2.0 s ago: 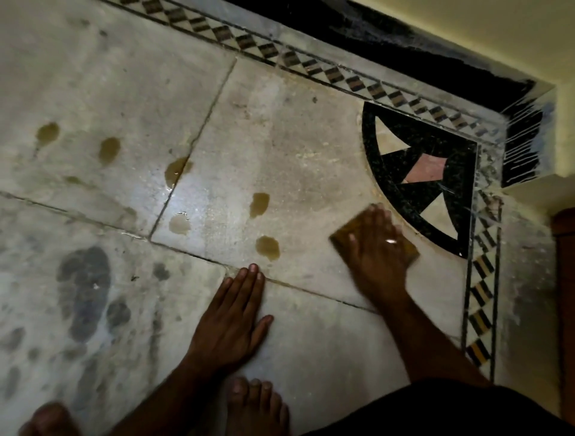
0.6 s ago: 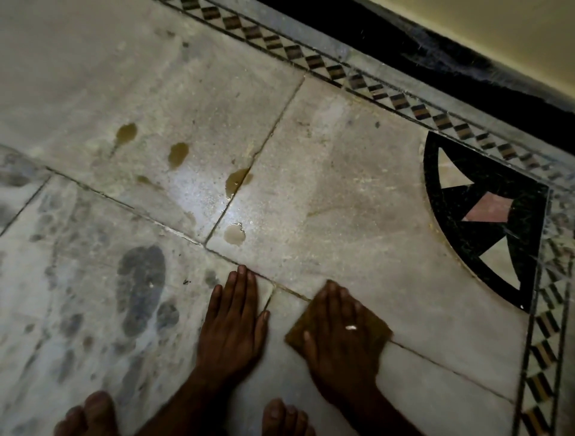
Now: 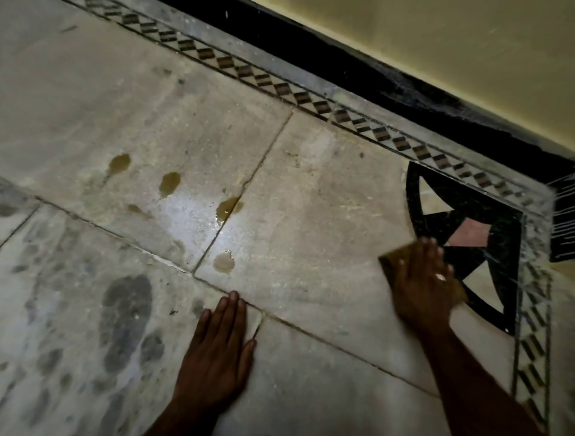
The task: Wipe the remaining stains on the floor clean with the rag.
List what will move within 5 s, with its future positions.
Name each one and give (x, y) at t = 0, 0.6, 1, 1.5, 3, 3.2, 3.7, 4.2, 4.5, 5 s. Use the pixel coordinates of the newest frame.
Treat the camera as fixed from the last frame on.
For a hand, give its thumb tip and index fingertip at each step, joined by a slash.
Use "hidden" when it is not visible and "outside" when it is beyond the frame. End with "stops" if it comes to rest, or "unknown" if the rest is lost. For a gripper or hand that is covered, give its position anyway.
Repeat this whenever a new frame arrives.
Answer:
mustard-brown patterned rag: (421, 280) (288, 348) (243, 245) (312, 309) (233, 169) (256, 217) (179, 162) (130, 211) (136, 145) (60, 171)
left hand: (248, 340)/(237, 303) (229, 329)/(210, 296) (172, 297)/(146, 270) (173, 296)/(147, 270) (137, 265)/(115, 242) (136, 263)/(115, 243) (64, 224)/(35, 211) (63, 228)/(32, 215) (64, 230)/(36, 217) (65, 230)/(37, 219)
right hand: (406, 265)/(428, 246) (259, 360)/(267, 316) (218, 253)/(218, 220) (292, 305)/(308, 277) (210, 172)/(216, 147) (233, 220)/(244, 194) (158, 167)/(160, 143) (104, 225)/(92, 196) (114, 152)/(115, 126) (22, 178)/(16, 149)

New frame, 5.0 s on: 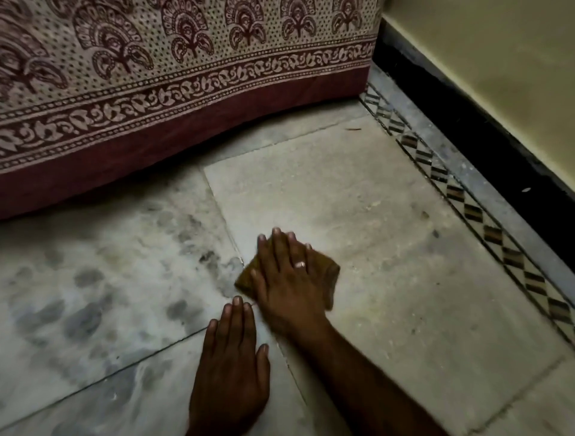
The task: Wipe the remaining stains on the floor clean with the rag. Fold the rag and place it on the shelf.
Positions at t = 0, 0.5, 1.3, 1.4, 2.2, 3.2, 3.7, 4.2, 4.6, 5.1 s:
mustard-brown patterned rag: (289, 279) (440, 323) outside outside outside outside outside outside hidden hidden
left hand: (259, 347)/(241, 311) (259, 346)/(240, 308) (274, 385)/(251, 339) (286, 417)/(265, 366) outside outside outside outside unknown
right hand: (259, 270)/(269, 236) (422, 298)/(447, 284) outside outside outside outside unknown

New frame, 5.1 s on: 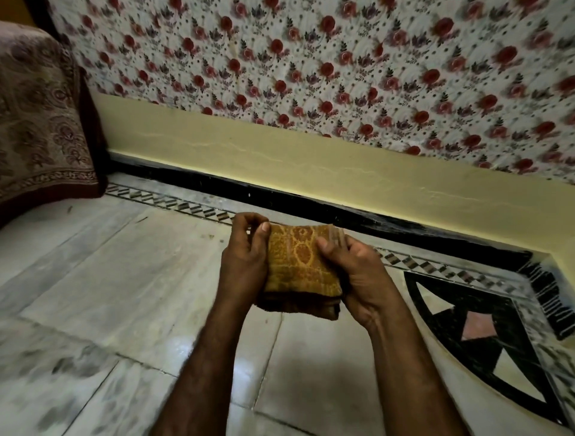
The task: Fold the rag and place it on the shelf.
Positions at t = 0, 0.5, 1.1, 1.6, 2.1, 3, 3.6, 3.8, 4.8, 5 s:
mustard-brown patterned rag: (301, 268) (271, 218) outside hidden hidden hidden hidden hidden hidden hidden
left hand: (263, 220)/(264, 221) (248, 206)/(235, 195) unknown
right hand: (322, 238)/(315, 235) (286, 202)/(294, 191) unknown

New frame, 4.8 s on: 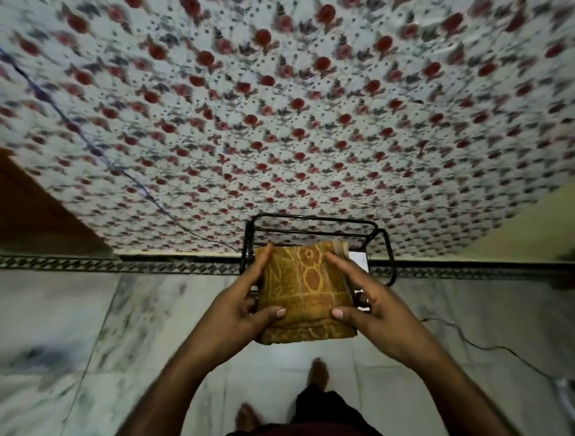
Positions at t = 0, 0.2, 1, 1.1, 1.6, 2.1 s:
mustard-brown patterned rag: (305, 292) (349, 287) (362, 276) (357, 276) (353, 276) (351, 277)
left hand: (283, 306)/(269, 242) (329, 296)/(323, 239) (358, 282)/(348, 256) (353, 283)/(346, 257) (347, 281)/(341, 265) (349, 280)/(341, 269)
right hand: (332, 305)/(329, 254) (371, 303)/(372, 253) (369, 282)/(369, 262) (363, 282)/(365, 263) (358, 284)/(363, 265) (353, 285)/(356, 271)

